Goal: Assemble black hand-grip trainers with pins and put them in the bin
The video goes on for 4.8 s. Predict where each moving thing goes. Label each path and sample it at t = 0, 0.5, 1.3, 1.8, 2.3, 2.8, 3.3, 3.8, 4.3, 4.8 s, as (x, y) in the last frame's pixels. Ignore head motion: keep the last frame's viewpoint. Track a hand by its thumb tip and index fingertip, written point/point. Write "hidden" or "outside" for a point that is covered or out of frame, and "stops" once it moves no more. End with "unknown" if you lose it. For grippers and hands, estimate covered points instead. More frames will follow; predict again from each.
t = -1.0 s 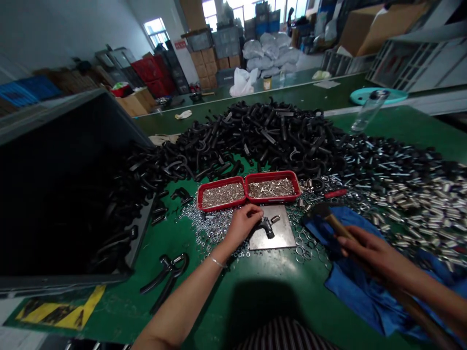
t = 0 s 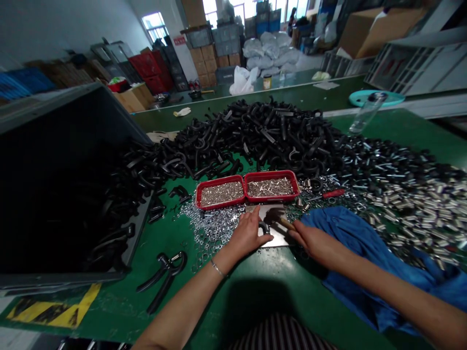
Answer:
wooden-handled hammer: (306, 242) (321, 250) stops
black grip handle with spring: (263, 228) (274, 229) (287, 232) (306, 233) (319, 230) (284, 248) (285, 250) (283, 252) (275, 256) (267, 233)
black hooked grip handle: hidden hidden (229, 154) (265, 243) (261, 234) (262, 240) (265, 245) (266, 235) (261, 241) (255, 224)
left hand: (272, 238)/(262, 206) (281, 238)/(267, 212) (234, 153)/(230, 148) (252, 227)/(271, 237) (266, 225)/(271, 224) (269, 220)/(268, 228) (274, 227)/(272, 235) (277, 243)/(269, 233) (278, 243)/(271, 230) (258, 185)/(259, 187)
right hand: (292, 231)/(294, 235) (280, 221)/(274, 227) (293, 209)/(285, 215) (299, 204)/(289, 212) (314, 201)/(306, 210) (284, 220)/(287, 230) (280, 223)/(282, 231) (282, 229)/(282, 239) (274, 226)/(275, 226) (271, 188)/(273, 188)

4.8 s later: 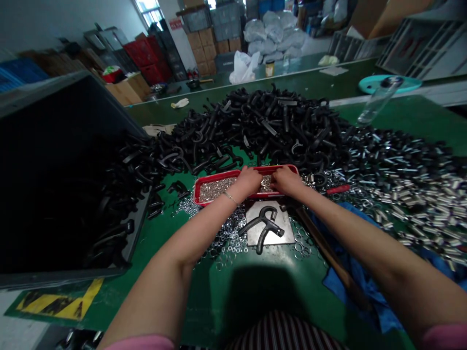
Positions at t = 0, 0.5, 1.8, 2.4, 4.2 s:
black hooked grip handle: (255, 221) (255, 221) (264, 212) (264, 212) (277, 231)
left hand: (258, 181)/(259, 183) (260, 179)/(262, 178) (272, 238)/(271, 220) (266, 236)/(270, 221) (246, 223)/(249, 212)
right hand: (272, 184)/(274, 184) (274, 179)/(272, 178) (280, 192)/(280, 193) (279, 208)/(280, 210) (345, 191)/(344, 192)

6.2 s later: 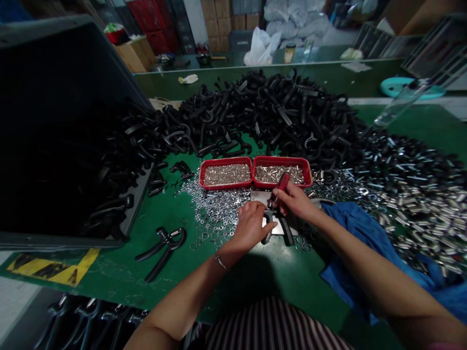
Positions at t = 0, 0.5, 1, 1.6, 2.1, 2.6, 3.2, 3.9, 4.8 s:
red-handled awl: (282, 186) (334, 193) (334, 200) stops
left hand: (275, 223)/(268, 210) (235, 180)/(237, 179) (221, 174)/(220, 175) (246, 192)/(246, 193) (274, 211)/(271, 212) (274, 214)/(272, 214) (254, 204)/(258, 201) (221, 170)/(225, 170) (221, 169)/(224, 168)
right hand: (273, 191)/(278, 194) (334, 185)/(344, 191) (235, 175)/(237, 176) (250, 168)/(247, 168) (296, 207)/(296, 210) (285, 208)/(284, 210) (277, 212)/(278, 213) (289, 221)/(276, 213) (277, 211)/(277, 213)

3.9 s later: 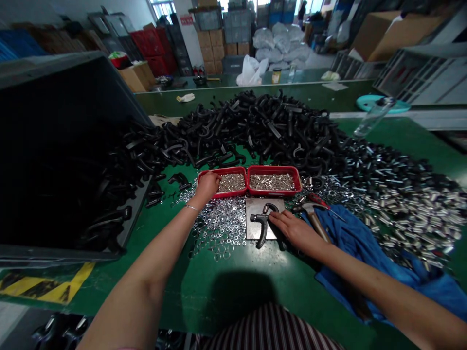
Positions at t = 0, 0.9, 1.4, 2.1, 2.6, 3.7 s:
wooden-handled hammer: (325, 238) (325, 238) (325, 238) (334, 237) (313, 235) (323, 242)
left hand: (217, 180)/(221, 180) (217, 179)/(220, 178) (216, 179)/(219, 178) (218, 180)/(219, 181) (223, 181)/(226, 180) (269, 201)/(270, 203)
right hand: (281, 225)/(269, 218) (270, 216)/(271, 218) (277, 222)/(271, 219) (321, 231)/(321, 228) (299, 227)/(299, 238) (311, 229)/(305, 235)

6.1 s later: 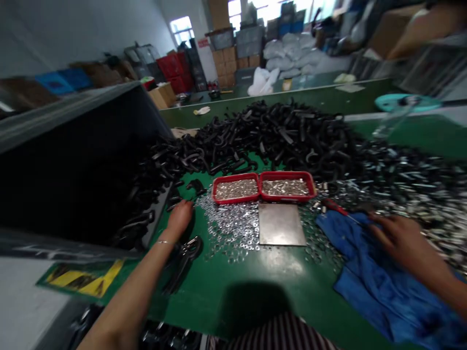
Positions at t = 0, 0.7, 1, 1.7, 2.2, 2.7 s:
wooden-handled hammer: (390, 236) (425, 260) stops
metal spring: hidden (326, 204) (318, 210) (295, 234) (311, 222) (311, 219)
small black spring connector: (192, 203) (225, 208) (291, 230) (290, 238) (304, 228) (300, 224)
left hand: (193, 208)/(196, 209) (228, 209)/(224, 207) (295, 229)/(291, 226) (296, 235)/(294, 234) (241, 207)/(243, 202) unknown
right hand: (383, 235)/(376, 232) (325, 207)/(327, 207) (320, 219)/(322, 216) (301, 233)/(298, 235) (307, 227)/(303, 218) (307, 219)/(307, 217)

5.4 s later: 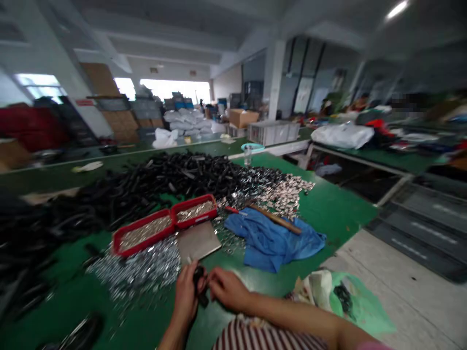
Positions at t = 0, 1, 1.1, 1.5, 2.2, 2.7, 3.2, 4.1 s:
metal spring: (190, 261) (185, 246) (185, 242) (185, 236) (180, 230) (177, 233) (172, 231) (184, 235)
black slotted grip handle: (200, 285) (193, 260) (193, 255) (194, 245) (193, 245) (192, 247) (186, 248) (192, 244)
adjusting screw with black knob: hidden hidden hidden hidden (256, 191) (250, 197) (198, 230) (195, 240)
left hand: (196, 262)/(197, 270) (191, 244)/(198, 247) (192, 241)/(197, 244) (192, 236)/(194, 239) (187, 229)/(189, 235) (186, 229)/(189, 234) (180, 229)/(185, 234) (188, 235)/(188, 241)
right hand: (207, 286)/(204, 284) (213, 245)/(212, 244) (205, 243)/(203, 246) (199, 247)/(200, 245) (256, 194)/(252, 192) (250, 197)/(249, 195) (203, 230)/(202, 227) (195, 233)/(199, 251)

